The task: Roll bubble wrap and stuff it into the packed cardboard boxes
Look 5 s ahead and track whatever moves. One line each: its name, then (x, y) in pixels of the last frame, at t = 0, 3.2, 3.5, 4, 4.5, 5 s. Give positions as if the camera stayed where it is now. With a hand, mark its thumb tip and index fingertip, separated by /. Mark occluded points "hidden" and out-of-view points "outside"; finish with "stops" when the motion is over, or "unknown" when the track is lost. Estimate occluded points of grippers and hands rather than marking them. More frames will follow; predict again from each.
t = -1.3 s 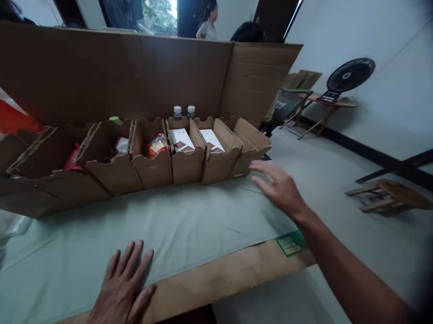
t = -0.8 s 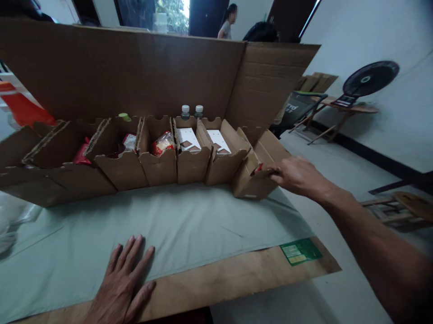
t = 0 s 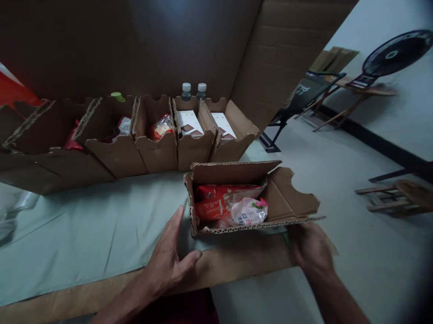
cardboard box with red and pink snack packets: (244, 200) (133, 206) stops
smartphone in red case: hidden outside (51, 277) (79, 280) (88, 274) (78, 275)
left hand: (193, 248)/(184, 210) outside (30, 298)/(39, 257) (52, 274)/(64, 265) (60, 268)/(76, 260) (46, 273)/(66, 269)
right hand: (300, 204)/(284, 196) (111, 282)/(103, 275) (60, 323)/(66, 272) (97, 295)/(96, 257) (114, 288)/(115, 253) (135, 259)/(128, 242)

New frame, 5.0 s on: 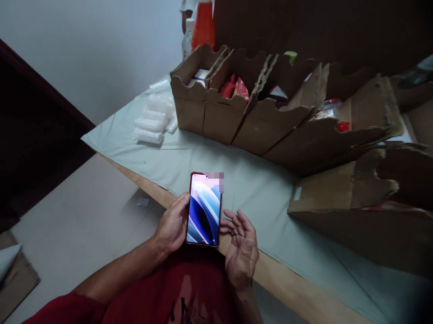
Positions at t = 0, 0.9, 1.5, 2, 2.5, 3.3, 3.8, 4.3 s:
cardboard box with red and pink snack packets: (369, 209) (369, 209) (369, 209) (369, 209) (369, 209) outside (350, 214) (366, 226)
smartphone in red case: (204, 209) (165, 192) (140, 176) (125, 159) (110, 141) hidden hidden (115, 137)
left hand: (191, 192)/(195, 197) (136, 179)/(144, 180) (112, 162)/(120, 164) unknown
right hand: (247, 235)/(237, 212) (240, 227)/(225, 214) (239, 222)/(226, 214) unknown

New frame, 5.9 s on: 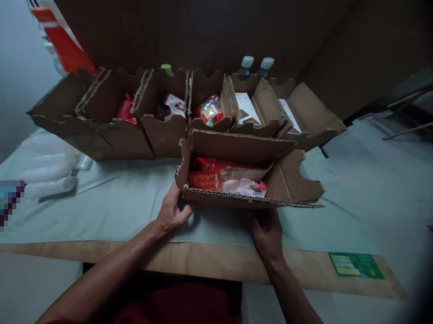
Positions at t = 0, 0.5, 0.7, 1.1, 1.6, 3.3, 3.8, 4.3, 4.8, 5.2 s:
cardboard box with red and pink snack packets: (244, 176) (243, 172) (248, 170) (239, 163) (229, 159) (272, 168) (267, 165) stops
strip of bubble wrap: (51, 187) (51, 187) (51, 187) (51, 187) (51, 187) (51, 187) (51, 187) (38, 184) (163, 193) (139, 205)
left hand: (190, 203)/(192, 184) (188, 203)/(192, 181) (187, 202)/(191, 177) (184, 203)/(183, 179) (112, 218)/(110, 204) (210, 204)/(209, 170) (66, 177)/(58, 165) (45, 178)/(49, 172) (129, 238)/(130, 223) (150, 231)/(120, 200)
right hand: (246, 211)/(254, 199) (246, 211)/(255, 198) (243, 211)/(255, 197) (242, 213)/(249, 197) (239, 209)/(249, 191) (276, 204)/(286, 192) unknown

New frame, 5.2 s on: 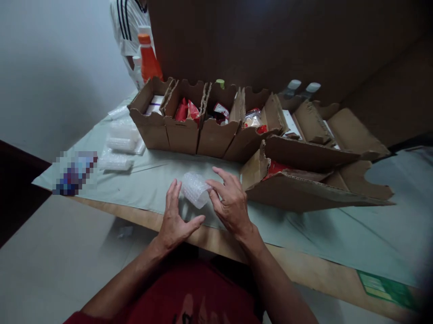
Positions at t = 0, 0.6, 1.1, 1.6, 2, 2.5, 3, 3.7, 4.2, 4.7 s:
strip of bubble wrap: (196, 189) (202, 209) (218, 168) (199, 206) (205, 210) (210, 194) (212, 200) (211, 203) (210, 207) (214, 206)
left hand: (199, 212)/(183, 182) (195, 210)/(191, 176) (186, 214)/(187, 216) (186, 237)/(182, 216) (184, 239)/(193, 229) (191, 232)/(199, 220) (191, 224)/(201, 220) (195, 219)/(202, 209) (198, 217)/(203, 204) (195, 212)/(191, 199)
right hand: (210, 188)/(204, 184) (228, 186)/(222, 185) (267, 118)/(262, 117) (211, 200)/(203, 195) (223, 249)/(207, 223) (216, 214)/(220, 199) (213, 227)/(207, 223) (220, 224)/(215, 215) (215, 221)/(210, 211) (214, 212)/(211, 201)

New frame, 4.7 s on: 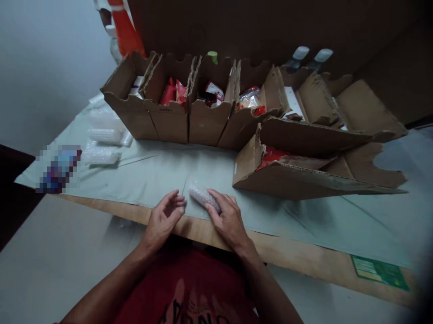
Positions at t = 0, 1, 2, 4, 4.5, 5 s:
cardboard box with red and pink snack packets: (311, 162) (317, 173) (318, 161) (367, 210) (409, 175) (395, 137)
strip of bubble wrap: (204, 198) outside (279, 168) (279, 168) (279, 168) hidden
left hand: (184, 205)/(180, 191) (262, 182)/(277, 178) (250, 187)/(240, 148) (243, 202)/(248, 183) (234, 195)/(240, 185) (235, 195)/(241, 187)
right hand: (205, 203)/(201, 192) outside unknown

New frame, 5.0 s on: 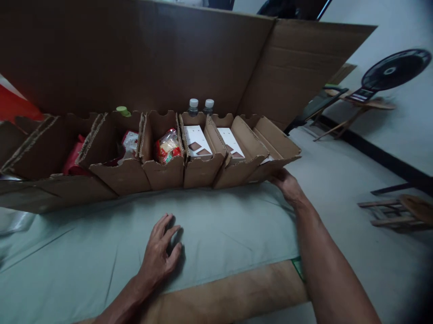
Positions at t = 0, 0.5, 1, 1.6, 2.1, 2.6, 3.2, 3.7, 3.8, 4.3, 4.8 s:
cardboard box with white chocolate carton: (235, 151) (236, 154) (293, 244) (226, 226) (174, 196) (158, 192) (168, 193) stops
left hand: (175, 241)/(180, 229) (175, 242)/(180, 229) (183, 248)/(187, 228) (182, 247)/(167, 216) (142, 231)/(128, 209) (142, 227)/(135, 208) (141, 227)/(137, 213) unknown
right hand: (269, 173)/(272, 169) (246, 173)/(241, 164) (354, 301)/(361, 275) (248, 250)/(251, 235) (219, 213)/(223, 177) (173, 204)/(180, 184) (199, 216)/(203, 203) (203, 229)/(208, 209) (200, 240)/(201, 220) (125, 310)/(112, 308) (132, 287)/(125, 284)

